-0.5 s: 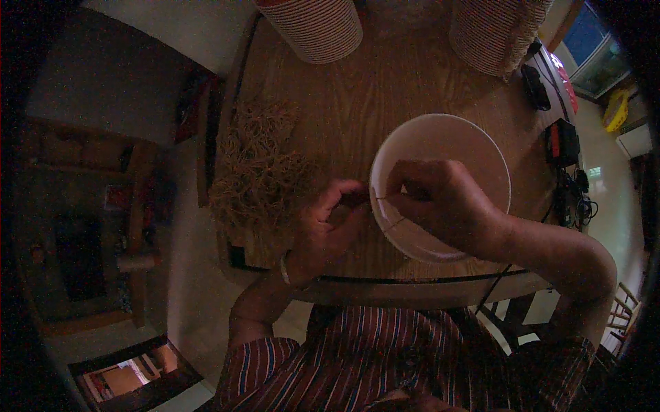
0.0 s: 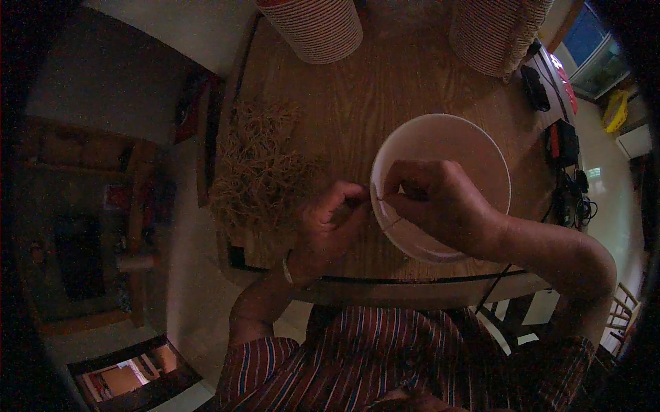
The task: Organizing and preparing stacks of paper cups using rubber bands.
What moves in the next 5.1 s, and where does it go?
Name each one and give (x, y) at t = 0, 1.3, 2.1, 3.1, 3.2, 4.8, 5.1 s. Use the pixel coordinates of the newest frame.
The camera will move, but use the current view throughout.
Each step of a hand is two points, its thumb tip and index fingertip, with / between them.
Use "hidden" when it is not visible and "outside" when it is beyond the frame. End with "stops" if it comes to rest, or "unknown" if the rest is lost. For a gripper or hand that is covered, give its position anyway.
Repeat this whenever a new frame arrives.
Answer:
red paper cup with white interior: (440, 187) (448, 185) (457, 177) (458, 167) (463, 166) (448, 170) (443, 170)
tan rubber band: (389, 210) (400, 204) (420, 194) (419, 196) (423, 192) (496, 173) (402, 208)
left hand: (362, 208)/(364, 194) (392, 178)/(393, 162) (441, 173)/(441, 159) (425, 257)/(428, 240) (430, 283)/(429, 271) (483, 175)/(477, 154) (458, 47)/(459, 43)
right hand: (394, 202)/(395, 197) (410, 205)/(414, 204) (436, 217)/(413, 185) (428, 188)/(437, 179) (424, 184)/(431, 175) (419, 216)/(402, 200) (424, 214)/(397, 198)

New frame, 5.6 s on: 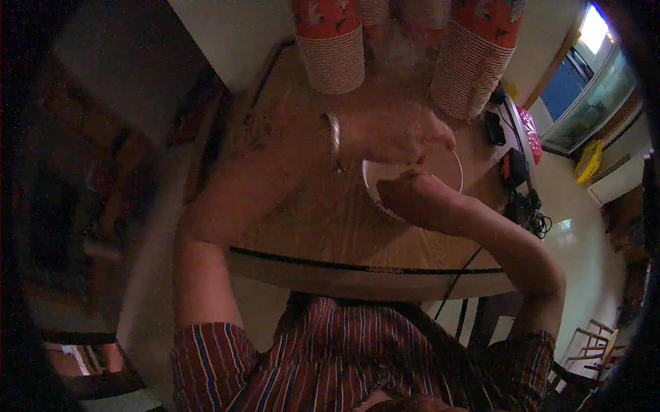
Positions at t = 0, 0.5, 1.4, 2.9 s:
left hand: (435, 152)/(454, 135) (401, 142)/(406, 133) (364, 193)/(370, 186) (382, 231)/(396, 216)
right hand: (402, 201)/(399, 197) (389, 206)/(391, 198) (381, 206)/(383, 203) (391, 184)/(389, 192)

